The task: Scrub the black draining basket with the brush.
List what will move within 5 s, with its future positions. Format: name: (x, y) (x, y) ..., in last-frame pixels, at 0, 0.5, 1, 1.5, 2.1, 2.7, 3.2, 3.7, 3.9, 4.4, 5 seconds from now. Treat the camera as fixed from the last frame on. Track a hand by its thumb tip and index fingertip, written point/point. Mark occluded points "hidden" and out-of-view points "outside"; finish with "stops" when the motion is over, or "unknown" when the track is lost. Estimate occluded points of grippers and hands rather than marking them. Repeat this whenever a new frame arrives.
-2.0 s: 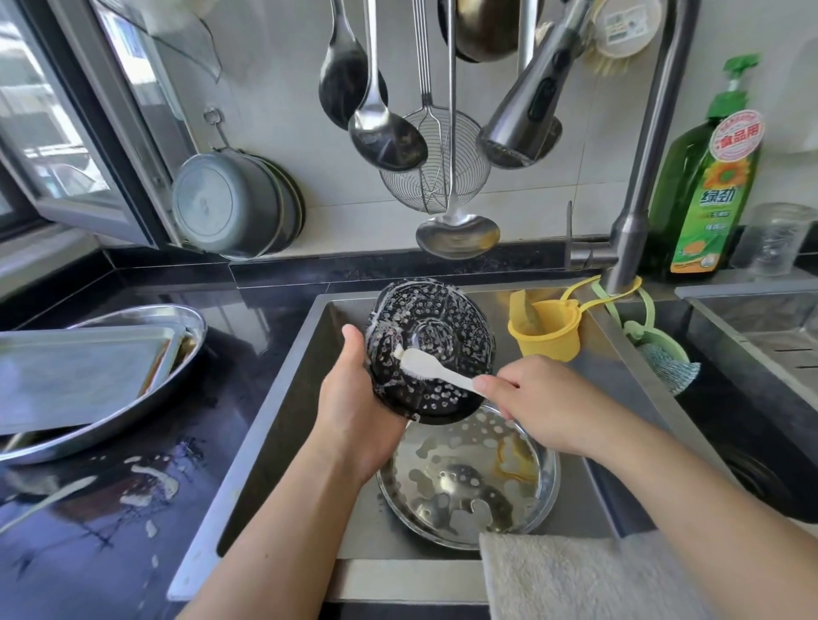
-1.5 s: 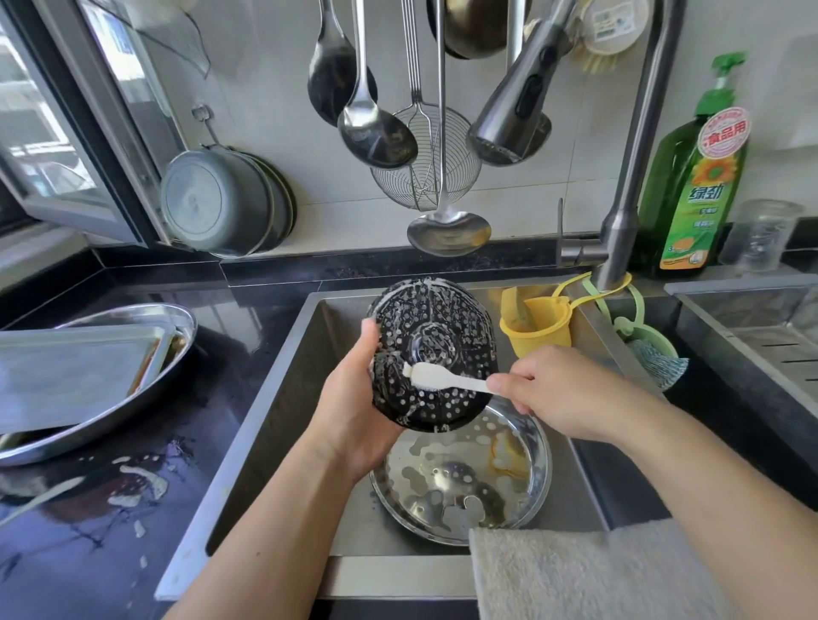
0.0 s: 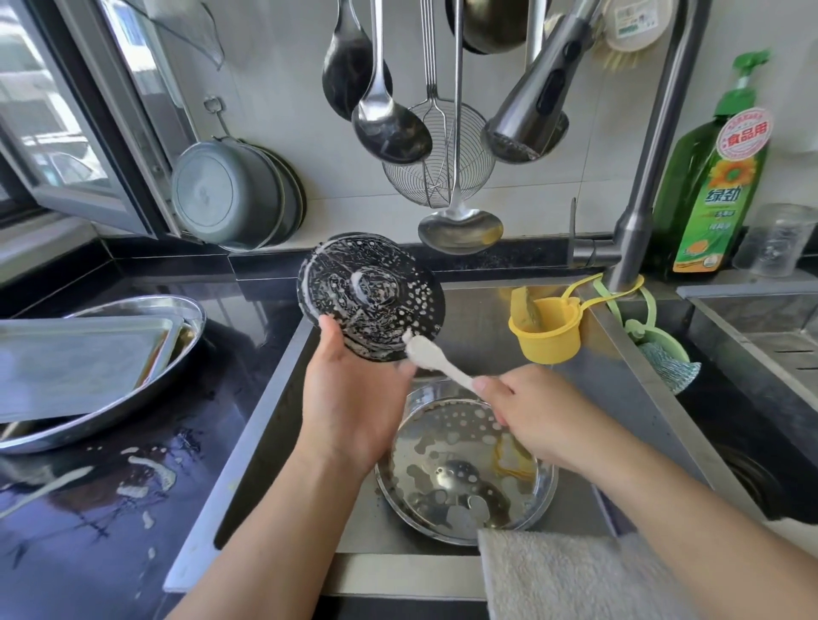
black round draining basket: (372, 295) (384, 295) (408, 308) (421, 312) (381, 298) (382, 310) (379, 316) (407, 321) (404, 319) (408, 323) (409, 340)
white dish brush: (445, 366) (452, 360) (447, 350) (436, 362) (450, 360) (463, 355) (451, 363) (475, 340) (465, 346) (458, 372) (468, 377)
left hand: (336, 314)/(386, 299) (339, 320)/(385, 299) (356, 322)/(391, 306) (374, 321)/(411, 305) (338, 318)/(377, 301) (365, 336)/(366, 310) (359, 340)/(359, 317) (381, 339)/(381, 311) (379, 339)/(379, 310) (377, 337)/(380, 313) (371, 334)/(379, 314)
right hand: (473, 369)/(502, 420) (480, 363)/(515, 411) (482, 356)/(507, 404) (469, 369)/(500, 420) (479, 363)/(510, 414) (494, 357)/(520, 404) (486, 366)/(514, 413) (503, 346)/(525, 395) (497, 350)/(520, 400) (491, 369)/(519, 415) (502, 370)/(532, 415)

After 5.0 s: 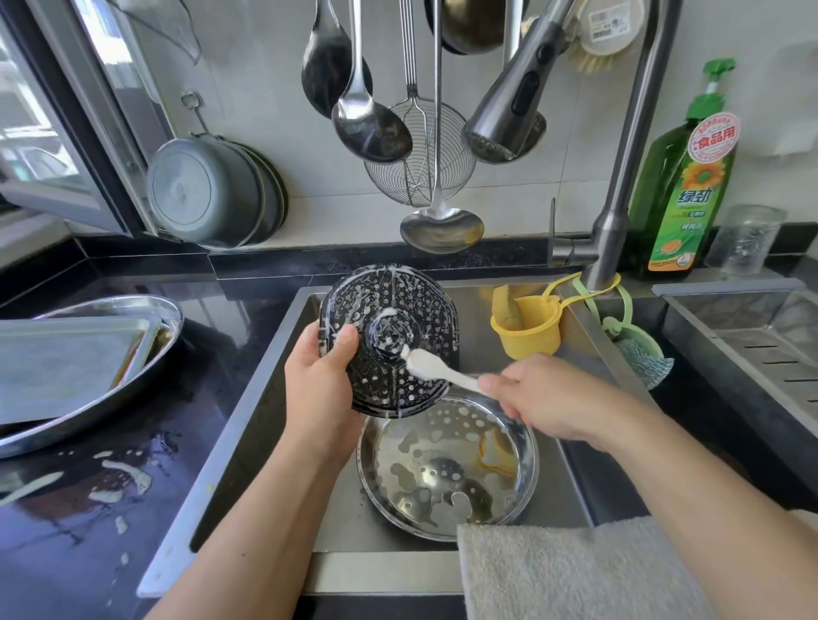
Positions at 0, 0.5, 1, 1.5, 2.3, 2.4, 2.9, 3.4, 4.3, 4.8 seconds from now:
black round draining basket: (390, 339) (379, 346) (376, 348) (366, 348) (379, 346) (373, 341) (385, 347) (417, 359) (422, 368) (395, 355)
white dish brush: (449, 375) (453, 379) (464, 354) (459, 352) (432, 384) (431, 372) (460, 362) (460, 324) (474, 315) (471, 327)
left hand: (352, 333)/(360, 313) (341, 335)/(348, 320) (337, 333)/(324, 331) (324, 341)/(325, 335) (341, 328)/(349, 322) (334, 329)/(345, 321) (347, 324)/(356, 321) (380, 327)/(389, 328) (388, 335)/(396, 332) (358, 331)/(366, 326)
right hand: (482, 367)/(511, 411) (485, 372)/(519, 415) (493, 355)/(523, 399) (487, 355)/(508, 401) (462, 381)/(491, 426) (465, 375)/(491, 421) (488, 363)/(513, 410) (491, 334)/(507, 384) (498, 327)/(518, 377) (497, 337)/(517, 389)

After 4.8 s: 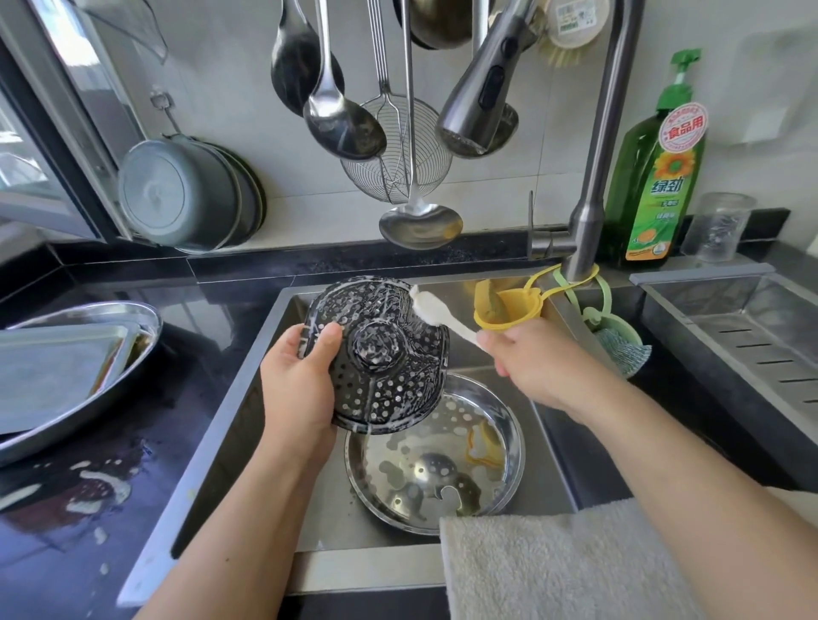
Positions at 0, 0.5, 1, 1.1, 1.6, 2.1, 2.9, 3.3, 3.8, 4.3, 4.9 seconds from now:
black round draining basket: (376, 353) (357, 349) (401, 360) (389, 357) (368, 329) (356, 331) (389, 317) (372, 309) (358, 306) (384, 303) (421, 358)
white dish brush: (450, 322) (445, 353) (460, 311) (461, 321) (437, 331) (403, 363) (395, 356) (383, 362) (420, 363) (418, 335) (442, 314)
left hand: (337, 330)/(346, 324) (317, 331)/(326, 324) (363, 328)/(372, 330) (351, 325)/(359, 324) (329, 326)/(343, 317) (327, 325)/(367, 315) (342, 317)/(404, 315) (322, 318)/(384, 305) (316, 320)/(373, 306) (335, 312)/(385, 300) (405, 377)/(401, 334)
right hand: (476, 331)/(497, 381) (476, 347)/(503, 393) (486, 319)/(501, 367) (487, 330)/(504, 375) (463, 336)/(480, 386) (433, 362)/(461, 411) (424, 363)/(451, 413) (414, 365)/(447, 413) (446, 359)/(484, 396) (448, 338)/(476, 383) (466, 319)/(484, 370)

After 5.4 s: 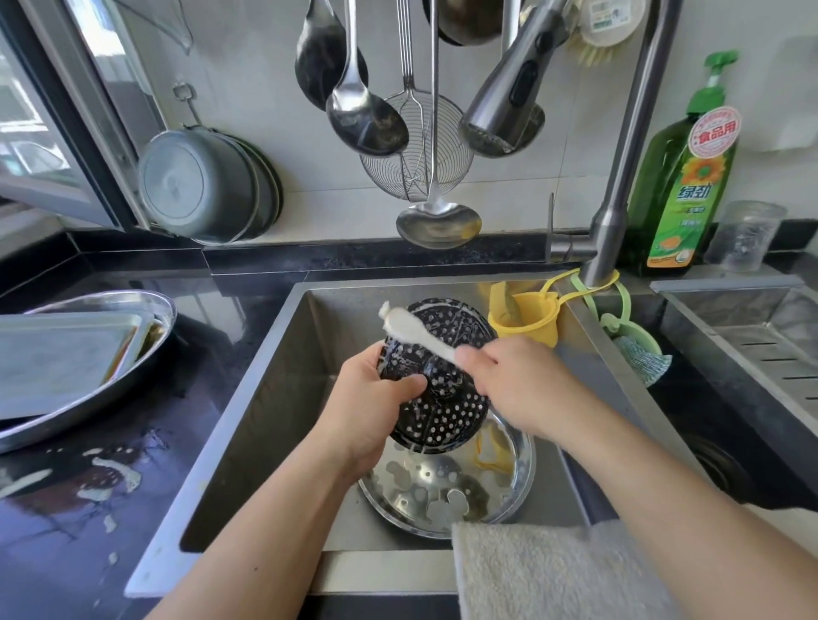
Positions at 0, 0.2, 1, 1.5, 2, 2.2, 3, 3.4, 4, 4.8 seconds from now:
black round draining basket: (437, 375) (437, 377) (433, 357) (411, 342) (378, 316) (416, 335) (376, 321) (395, 322) (403, 324) (393, 328)
white dish brush: (424, 339) (429, 339) (435, 337) (440, 332) (434, 346) (450, 318) (443, 346) (429, 363) (401, 365) (456, 341)
left hand: (421, 389)/(427, 357) (420, 386)/(427, 359) (415, 375)/(420, 339) (400, 358)/(400, 321) (351, 327)/(362, 302) (381, 338)/(395, 315) (346, 331)/(356, 308) (357, 323)/(380, 305) (351, 314)/(404, 303) (370, 337)/(376, 312)
right hand: (461, 339)/(484, 388) (465, 345)/(483, 396) (464, 348)/(481, 397) (471, 340)/(490, 391) (468, 349)/(488, 397) (479, 329)/(499, 381) (472, 351)/(493, 400) (460, 365)/(487, 414) (432, 370)/(459, 425) (489, 346)/(506, 393)

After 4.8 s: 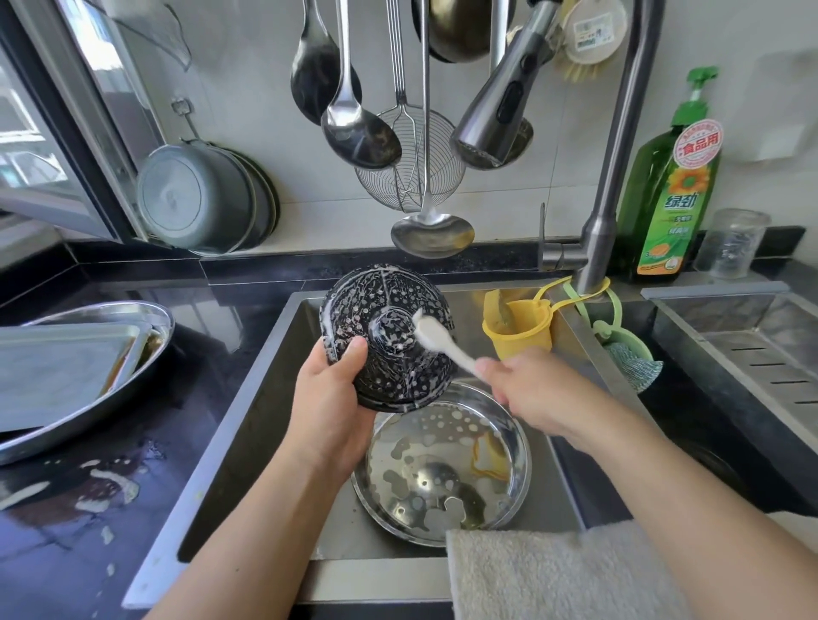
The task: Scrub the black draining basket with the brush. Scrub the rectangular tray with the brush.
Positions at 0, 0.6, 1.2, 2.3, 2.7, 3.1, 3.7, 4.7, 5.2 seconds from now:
black round draining basket: (389, 336) (385, 340) (393, 400) (436, 473) stops
white dish brush: (450, 349) (458, 347) (478, 334) (409, 364) (79, 370) (147, 356) (459, 252) (526, 234) (522, 234)
grey rectangular tray: (59, 373) (59, 373) (59, 373) (59, 373) (59, 373) (43, 371) (242, 286) (432, 376) (437, 356)
left hand: (365, 346)/(371, 321) (362, 346)/(368, 319) (377, 405)/(388, 399) (334, 422)/(352, 418) outside outside (73, 392)/(67, 381) (372, 335)/(395, 310) (382, 333)/(398, 312)
right hand: (482, 354)/(499, 400) (489, 352)/(504, 396) (507, 342)/(510, 381) (433, 386)/(459, 414) (152, 384)/(165, 412) (181, 377)/(209, 412) (484, 297)/(485, 337) (547, 254)/(555, 248) (548, 254)/(553, 250)

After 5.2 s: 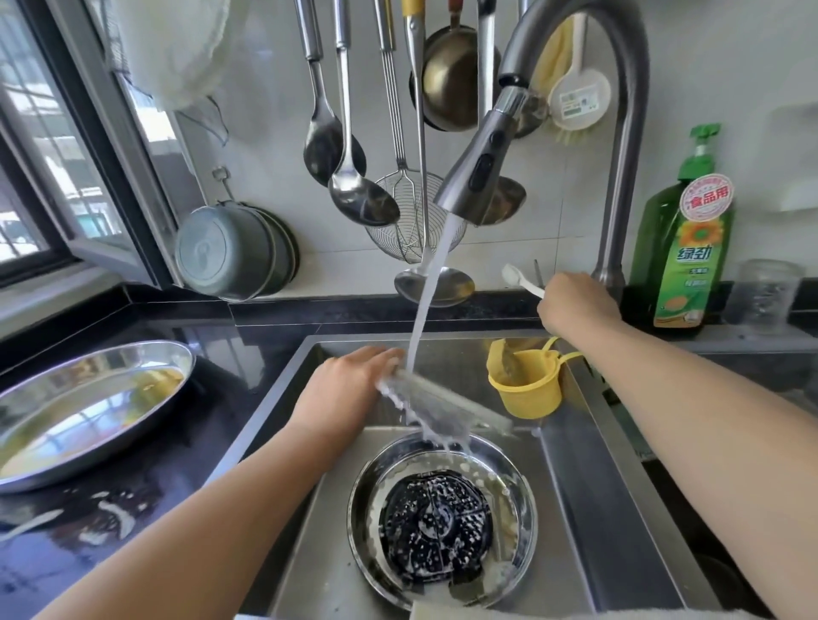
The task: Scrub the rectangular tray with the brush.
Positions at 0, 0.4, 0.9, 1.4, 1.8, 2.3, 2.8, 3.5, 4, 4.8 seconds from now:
white dish brush: (527, 285) (538, 288) (404, 426) (425, 384) (396, 377) (383, 390) (401, 374) (384, 388) (385, 381) (375, 417)
grey rectangular tray: (445, 404) (395, 431) (418, 453) (428, 444) (437, 440) (430, 438) (436, 445) (422, 444) (427, 443) (405, 428)
left hand: (377, 382)/(395, 361) (322, 406)/(347, 380) (360, 432)/(371, 405) (368, 417)/(388, 399) (396, 436)/(414, 384) (413, 443)/(414, 380) (428, 467)/(437, 375) (345, 368)/(415, 362) (336, 373)/(411, 366) (327, 374)/(391, 362)
right hand: (553, 305)/(559, 301) (547, 312)/(563, 319) (428, 449)/(417, 462) (454, 410)/(428, 365) (425, 406)/(396, 349) (400, 423)/(379, 367) (416, 404)/(402, 352) (410, 420)/(381, 372) (409, 412)/(380, 367) (410, 441)/(365, 408)

